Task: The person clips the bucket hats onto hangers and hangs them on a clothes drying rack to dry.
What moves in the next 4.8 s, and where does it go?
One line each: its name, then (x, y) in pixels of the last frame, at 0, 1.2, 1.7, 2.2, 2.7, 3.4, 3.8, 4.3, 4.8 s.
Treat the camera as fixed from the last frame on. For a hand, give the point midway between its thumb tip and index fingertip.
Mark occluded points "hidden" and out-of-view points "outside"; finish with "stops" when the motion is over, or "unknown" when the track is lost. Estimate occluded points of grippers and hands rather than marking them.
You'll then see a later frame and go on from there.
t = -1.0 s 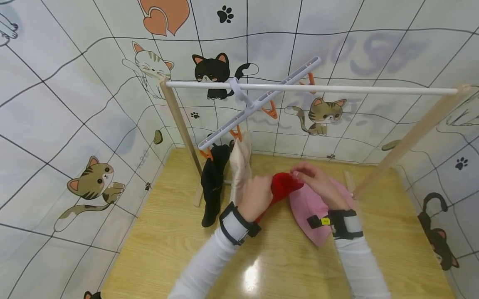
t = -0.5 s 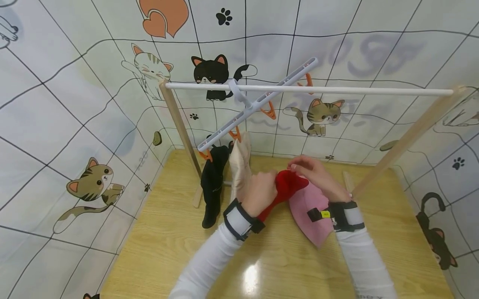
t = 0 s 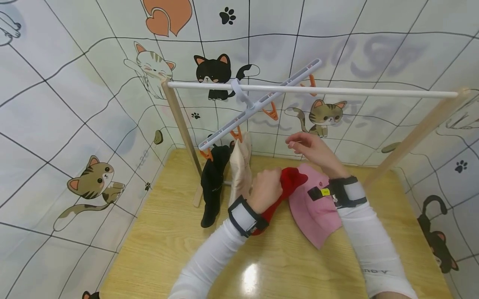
red bucket hat: (285, 184) (279, 184) (272, 170) (267, 166) (266, 165) (264, 164) (264, 163) (267, 165) (269, 161)
white hanger with orange clips: (256, 107) (256, 112) (253, 118) (253, 120) (252, 122) (251, 122) (251, 122) (255, 118) (255, 118)
left hand: (281, 181) (271, 179) (268, 162) (261, 155) (261, 150) (259, 145) (259, 147) (263, 148) (264, 150)
right hand: (292, 142) (273, 109) (266, 122) (267, 125) (267, 127) (266, 128) (268, 127) (296, 146) (308, 173)

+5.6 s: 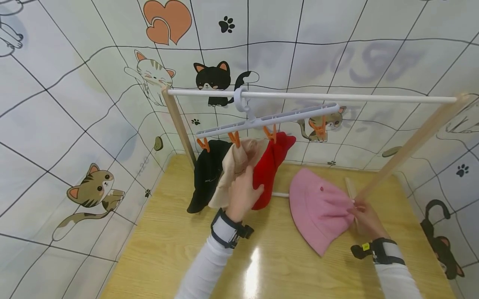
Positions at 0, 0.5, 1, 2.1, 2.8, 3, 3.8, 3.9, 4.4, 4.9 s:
pink bucket hat: (313, 210) (314, 208) (300, 206) (313, 194) (307, 200) (307, 202) (306, 200) (306, 200) (304, 196) (304, 190)
left hand: (262, 178) (260, 187) (260, 177) (293, 181) (306, 188) (302, 188) (301, 184) (301, 184) (302, 177) (305, 172)

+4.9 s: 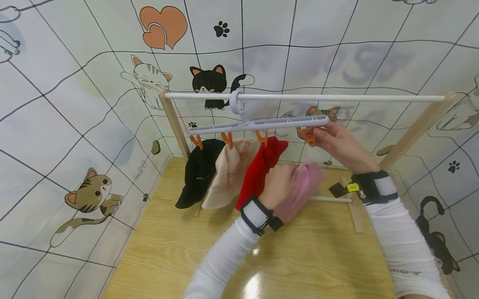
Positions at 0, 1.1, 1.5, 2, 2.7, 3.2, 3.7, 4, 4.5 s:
pink bucket hat: (301, 189) (310, 185) (310, 185) (311, 185) (311, 183) (305, 178) (317, 181) stops
white hanger with orange clips: (248, 125) (247, 128) (246, 128) (246, 127) (246, 127) (251, 126) (262, 126) (268, 126) hidden
left hand: (301, 172) (310, 163) (310, 161) (309, 159) (311, 162) (307, 166) (305, 175) (303, 180) unknown
right hand: (313, 129) (311, 137) (311, 139) (311, 138) (315, 129) (323, 129) (332, 128) (337, 128) unknown

